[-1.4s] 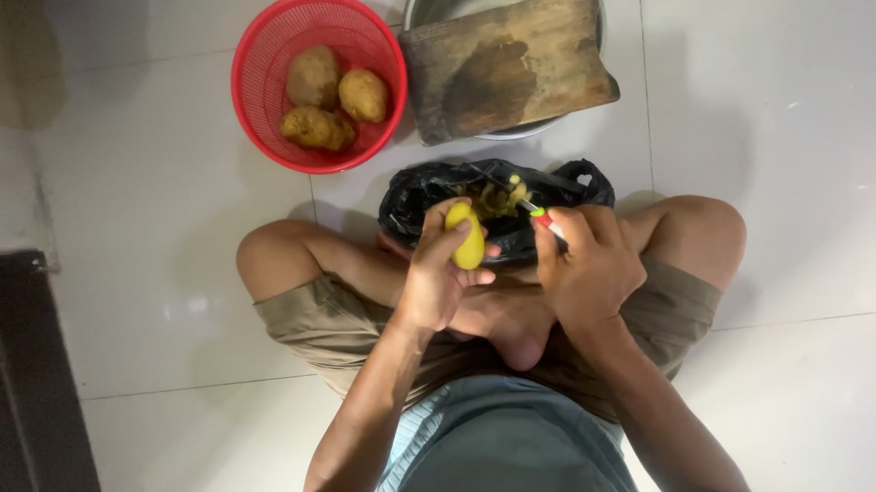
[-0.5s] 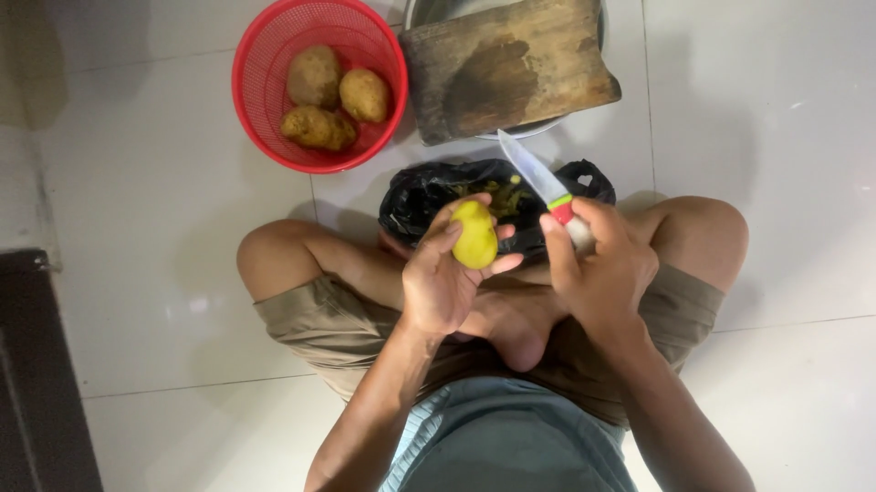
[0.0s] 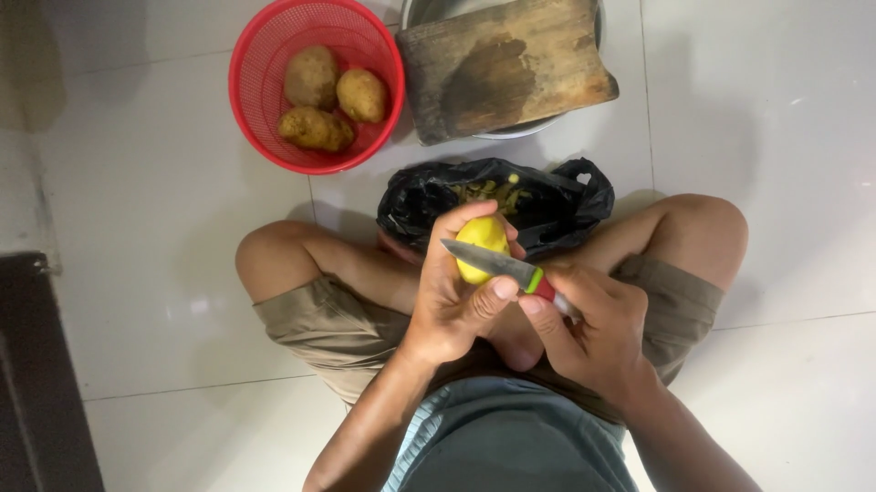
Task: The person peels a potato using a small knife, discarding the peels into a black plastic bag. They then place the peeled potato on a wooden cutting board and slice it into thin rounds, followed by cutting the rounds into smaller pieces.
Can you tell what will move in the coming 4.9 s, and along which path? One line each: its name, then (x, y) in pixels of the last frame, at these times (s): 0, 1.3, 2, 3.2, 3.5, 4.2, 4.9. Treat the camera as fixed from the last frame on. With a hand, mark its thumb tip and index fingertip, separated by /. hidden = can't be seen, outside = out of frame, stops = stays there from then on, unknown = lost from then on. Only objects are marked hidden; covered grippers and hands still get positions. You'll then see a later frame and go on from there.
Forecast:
peeled yellow potato: (482, 247) (468, 287) (473, 292) (469, 291) (467, 293) (476, 270) (475, 275)
small knife with red, green and white handle: (520, 275) (522, 297) (525, 297) (527, 310) (524, 312) (528, 287) (523, 284)
left hand: (510, 283)/(491, 204) (515, 310)/(487, 260) (519, 308)/(513, 274) (523, 324)/(481, 266) (519, 326)/(479, 272) (530, 314)/(494, 224) (514, 294)/(494, 257)
right hand: (522, 293)/(530, 286) (533, 323)/(530, 304) (540, 324)/(541, 325) (539, 332)/(543, 323) (535, 338)/(539, 330) (544, 307)/(550, 313) (533, 306)/(540, 311)

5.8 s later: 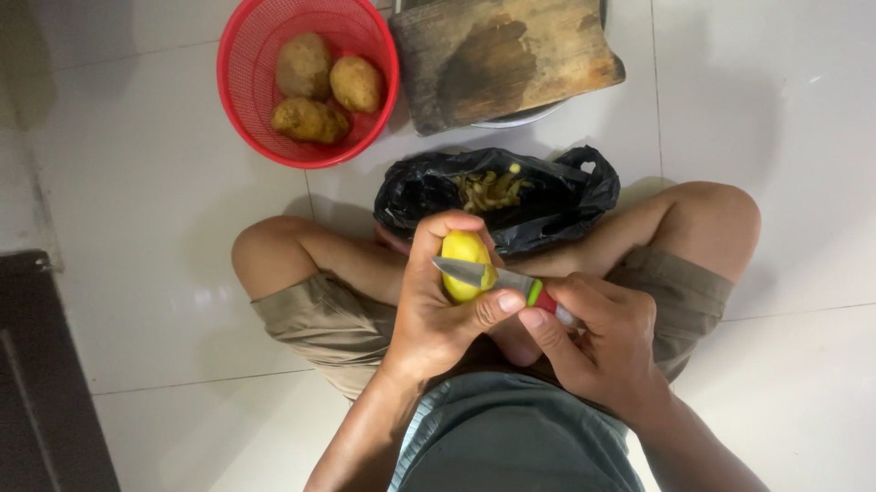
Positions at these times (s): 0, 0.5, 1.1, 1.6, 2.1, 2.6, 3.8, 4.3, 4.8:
peeled yellow potato: (465, 264) (466, 274) (470, 288) (473, 293) (474, 317) (473, 312) (483, 300) (481, 310) (481, 310)
small knife with red, green and white handle: (520, 286) (522, 292) (522, 304) (528, 306) (533, 325) (532, 324) (534, 315) (533, 299) (533, 298)
left hand: (520, 297)/(481, 229) (521, 304)/(482, 246) (518, 320)/(498, 275) (518, 333)/(524, 269) (522, 368)/(516, 315) (528, 358)/(526, 303) (547, 347)/(523, 277) (548, 327)/(519, 276) (547, 326)/(519, 275)
right hand: (531, 310)/(547, 319) (531, 314)/(549, 323) (535, 326)/(544, 328) (538, 320)/(545, 301) (551, 342)/(548, 285) (550, 342)/(548, 290) (548, 327)/(540, 284) (545, 321)/(539, 281) (552, 318)/(544, 282)

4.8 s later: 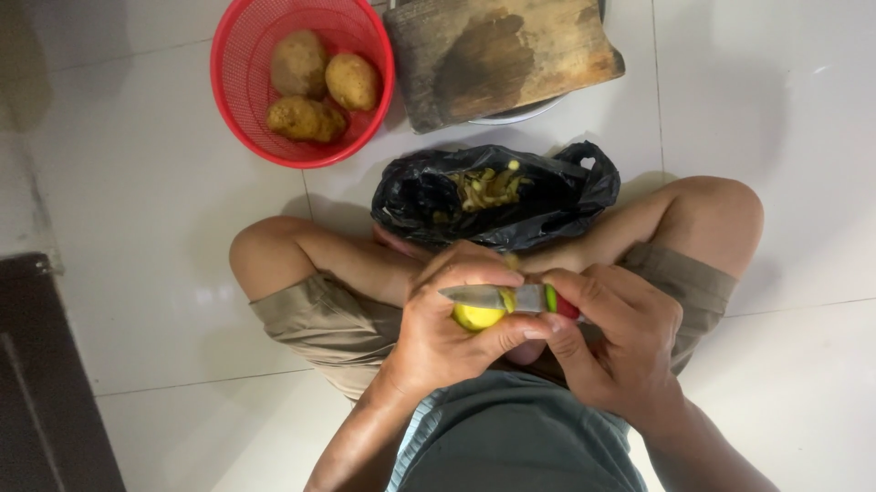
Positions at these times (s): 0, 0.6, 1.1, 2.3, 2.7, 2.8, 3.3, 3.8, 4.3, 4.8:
peeled yellow potato: (478, 310) (476, 296) (479, 309) (483, 295) (479, 284) (477, 280) (473, 284) (475, 287) (472, 290) (472, 295)
small knife with red, green and white handle: (531, 298) (527, 305) (522, 311) (521, 290) (540, 282) (527, 298) (526, 300) stops
left hand: (545, 326)/(516, 275) (537, 332)/(500, 280) (539, 341)/(513, 290) (514, 344)/(524, 246) (478, 332)/(493, 218) (507, 331)/(490, 237) (516, 321)/(486, 254) (518, 322)/(488, 263) (518, 327)/(484, 266) (518, 316)/(481, 276)
right hand: (550, 318)/(542, 282) (543, 324)/(533, 288) (539, 334)/(530, 290) (534, 306)/(528, 273) (551, 299)/(541, 262) (534, 311)/(535, 272) (535, 316)/(533, 274) (537, 320)/(536, 277) (535, 324)/(532, 281) (531, 327)/(539, 287)

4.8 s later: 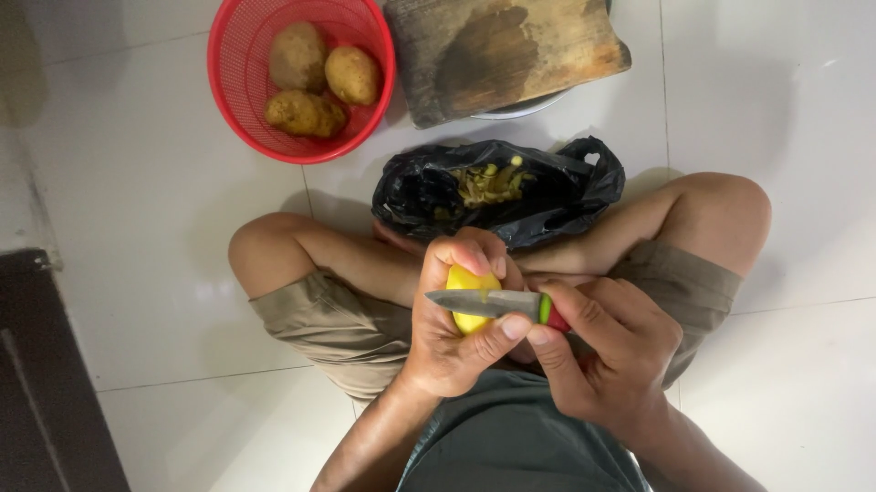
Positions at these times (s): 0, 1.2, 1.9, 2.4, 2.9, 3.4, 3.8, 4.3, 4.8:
peeled yellow potato: (474, 295) (441, 265) (453, 272) (477, 246) (476, 250) stops
small knife with red, green and white handle: (526, 306) (541, 303) (521, 312) (580, 264) (577, 284) stops
left hand: (521, 318)/(483, 276) (408, 235)/(458, 210) (419, 247)/(473, 220) (497, 272)/(477, 194) (507, 290)/(469, 188) (506, 290)/(478, 201) (501, 285)/(478, 208) (506, 279)/(483, 207) (505, 276)/(486, 208)
right hand: (534, 328)/(542, 286) (542, 313)/(550, 281) (518, 324)/(532, 289) (581, 279)/(591, 251) (581, 292)/(589, 268) (576, 297)/(587, 265) (573, 294)/(592, 262) (573, 293)/(590, 260) (571, 296)/(598, 266)

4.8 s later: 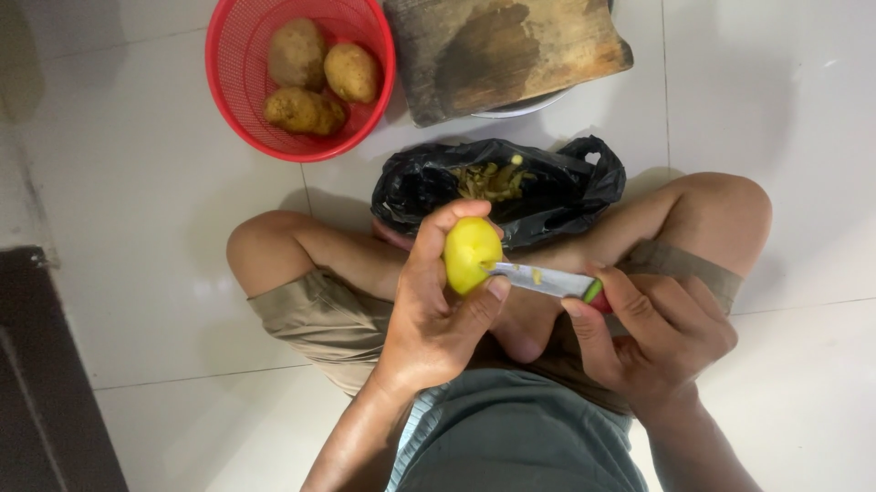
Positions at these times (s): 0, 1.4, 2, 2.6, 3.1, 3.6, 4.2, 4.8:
peeled yellow potato: (472, 254) (475, 237) (514, 223) (542, 227) (522, 231) (408, 193) (504, 142) outside
small knife with red, green and white handle: (575, 286) (561, 233) (544, 230) (590, 205) (576, 215) (514, 214) (566, 116) outside
black plastic bag of peels: (497, 189) (497, 189) (497, 189) (497, 189) (497, 189) (495, 193) (556, 118) outside
left hand: (506, 278)/(487, 209) (470, 257)/(479, 185) (485, 255)/(491, 187) (482, 206)/(481, 180) (532, 258)/(519, 193) (422, 189)/(400, 176) (518, 135)/(497, 127) outside
right hand: (572, 297)/(599, 268) (579, 248)/(578, 255) (506, 259)/(532, 209) (583, 226)/(529, 228) (573, 244)/(534, 237) (501, 245)/(531, 238) (557, 143)/(576, 151) outside

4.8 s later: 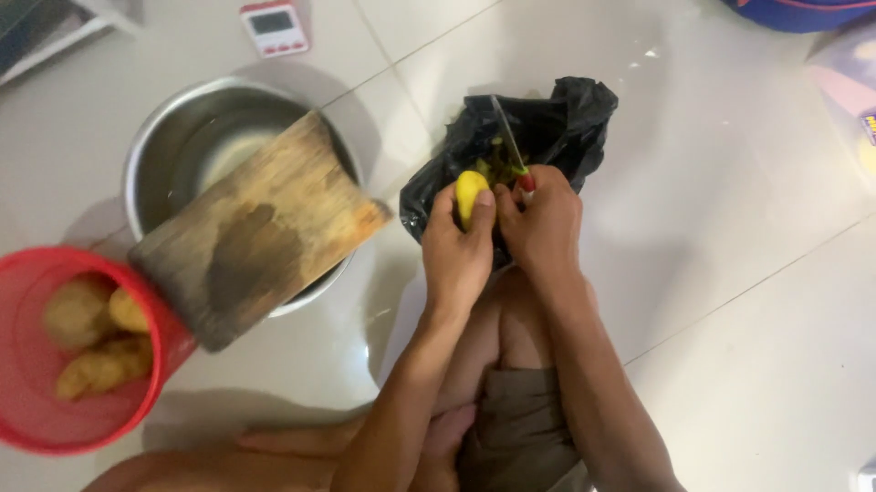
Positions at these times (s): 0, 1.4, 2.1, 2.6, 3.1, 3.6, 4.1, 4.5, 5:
peeled yellow potato: (472, 197) (443, 156) hidden hidden hidden hidden hidden hidden (479, 270)
small knife with red, green and white handle: (517, 161) (439, 89) (401, 48) (404, 60) (414, 101) (419, 129) (419, 149) (428, 152) (551, 256)
black plastic bag of peels: (509, 160) (704, 164) stops
wooden cutting board: (257, 232) (464, 147) (461, 146) (467, 148) (479, 194) (482, 233) (483, 258) stops
round metal basin: (244, 195) (244, 195) (451, 111) (457, 118) (471, 163) (477, 202) (479, 226) (481, 231) (478, 224)
left hand: (487, 192)/(469, 183) (465, 172)/(430, 121) (461, 142)/(413, 91) (463, 143)/(417, 102) (469, 185)/(431, 144) (476, 216)/(440, 176) (476, 237)/(444, 207) (477, 241)/(449, 211) (489, 304)/(481, 238)
right hand: (498, 195)/(520, 209) (450, 110)/(463, 98) (410, 55)/(408, 30) (413, 72)/(412, 42) (424, 111)/(425, 80) (429, 139)/(428, 110) (428, 160)/(429, 131) (435, 164)/(440, 131) (538, 266)/(547, 247)

